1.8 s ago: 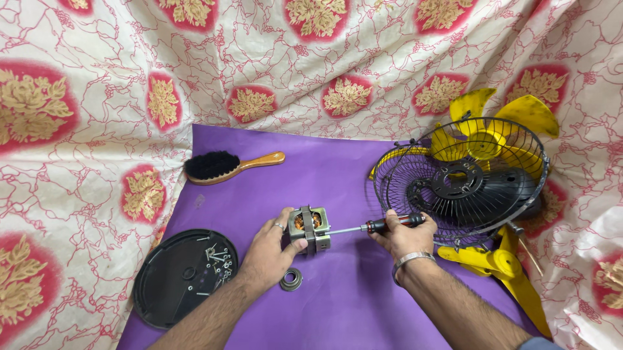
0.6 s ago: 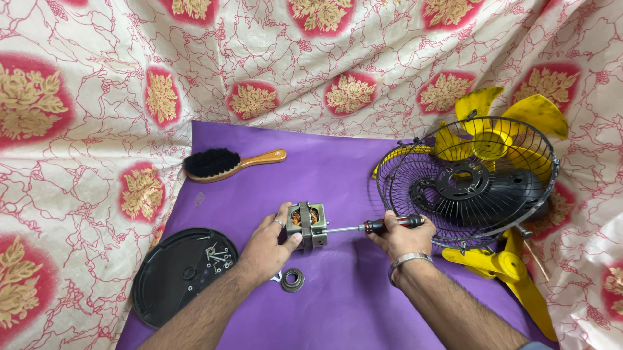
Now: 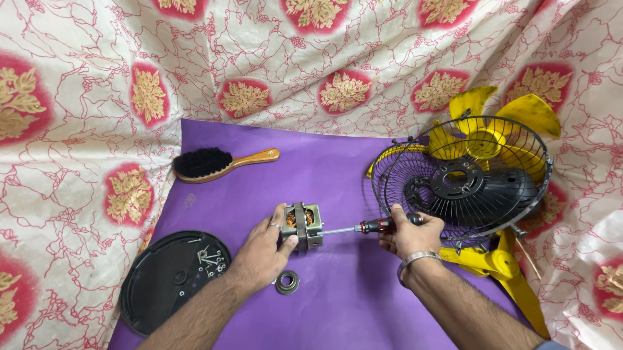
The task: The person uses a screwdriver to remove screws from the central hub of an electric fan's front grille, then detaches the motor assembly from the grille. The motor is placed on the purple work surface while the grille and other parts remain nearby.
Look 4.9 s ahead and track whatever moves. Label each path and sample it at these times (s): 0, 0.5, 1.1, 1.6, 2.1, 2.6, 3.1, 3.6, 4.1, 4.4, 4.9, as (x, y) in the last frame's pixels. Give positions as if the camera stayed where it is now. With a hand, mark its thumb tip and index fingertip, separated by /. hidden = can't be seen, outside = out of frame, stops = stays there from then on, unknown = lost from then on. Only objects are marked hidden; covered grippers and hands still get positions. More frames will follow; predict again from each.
metal fan motor: (302, 227) (302, 227) (302, 226) (301, 226) (298, 228) (298, 226) (295, 222) (291, 222) (288, 231) stops
red and black screwdriver: (371, 227) (370, 229) (372, 225) (366, 224) (366, 220) (365, 225) (363, 220) (352, 232) (345, 258) (343, 261) (344, 254)
left hand: (295, 237)/(280, 202) (295, 237)/(280, 203) (295, 238)/(276, 204) (297, 241)/(274, 207) (296, 241)/(270, 210) (295, 240)/(268, 209) (290, 236)/(265, 210) (283, 219)/(278, 198) (275, 240)/(274, 202) stops
right hand: (394, 206)/(416, 215) (397, 211)/(404, 221) (393, 211)/(420, 209) (378, 208)/(407, 213) (374, 208)/(401, 201) (373, 213)/(409, 214) (373, 211)/(391, 212) (375, 230)/(379, 236) (357, 273)/(357, 263) (353, 270)/(348, 272) (355, 266)/(354, 249)

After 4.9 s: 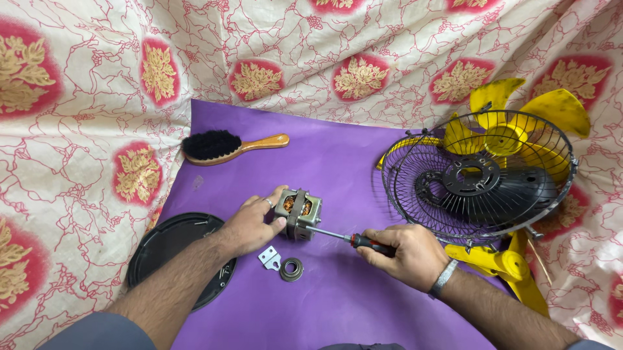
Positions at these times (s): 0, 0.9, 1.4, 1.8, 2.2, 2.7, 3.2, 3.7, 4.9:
metal fan motor: (297, 214) (298, 217) (315, 210) stops
red and black screwdriver: (354, 240) (362, 215) (345, 202) (350, 200) (371, 206) (378, 235) (375, 240) (371, 243) (370, 244)
left hand: (283, 221)/(282, 184) (303, 211)/(283, 204) (318, 218)/(299, 185) (316, 231)/(299, 178) (307, 215)/(299, 181) (309, 223)/(300, 181) (306, 217)/(309, 180) (303, 216)/(312, 181) (303, 214)/(315, 179)
right hand: (364, 253)/(364, 236) (364, 224)/(364, 231) (337, 210)/(338, 212) (347, 218)/(352, 211) (380, 214)/(381, 223) (398, 234)/(383, 239) (392, 239)/(381, 246) (388, 243)/(377, 249) (379, 244)/(383, 264)

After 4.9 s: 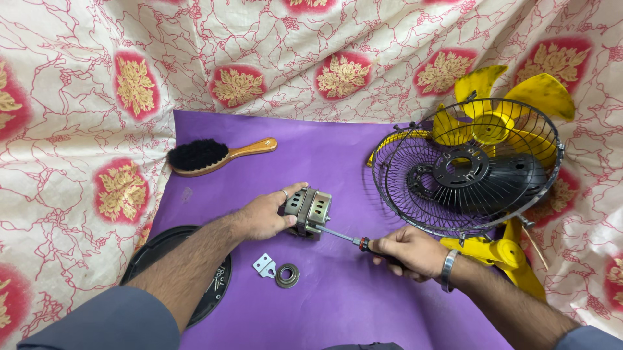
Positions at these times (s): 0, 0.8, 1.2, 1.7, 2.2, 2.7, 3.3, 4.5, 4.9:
red and black screwdriver: (365, 244) (362, 243) (363, 239) (372, 234) (377, 207) (376, 205) (375, 199) stops
left hand: (295, 220)/(305, 183) (294, 219)/(306, 180) (295, 221)/(306, 181) (299, 221)/(302, 181) (301, 224)/(291, 188) (303, 224)/(290, 187) (303, 223)/(289, 187) stops
right hand: (375, 244)/(381, 264) (373, 240)/(375, 262) (372, 250)/(373, 240) (403, 224)/(400, 221) (397, 193)/(427, 191) (409, 186)/(425, 184) (414, 173)/(425, 177) (410, 168)/(414, 165) (411, 170)/(412, 165)

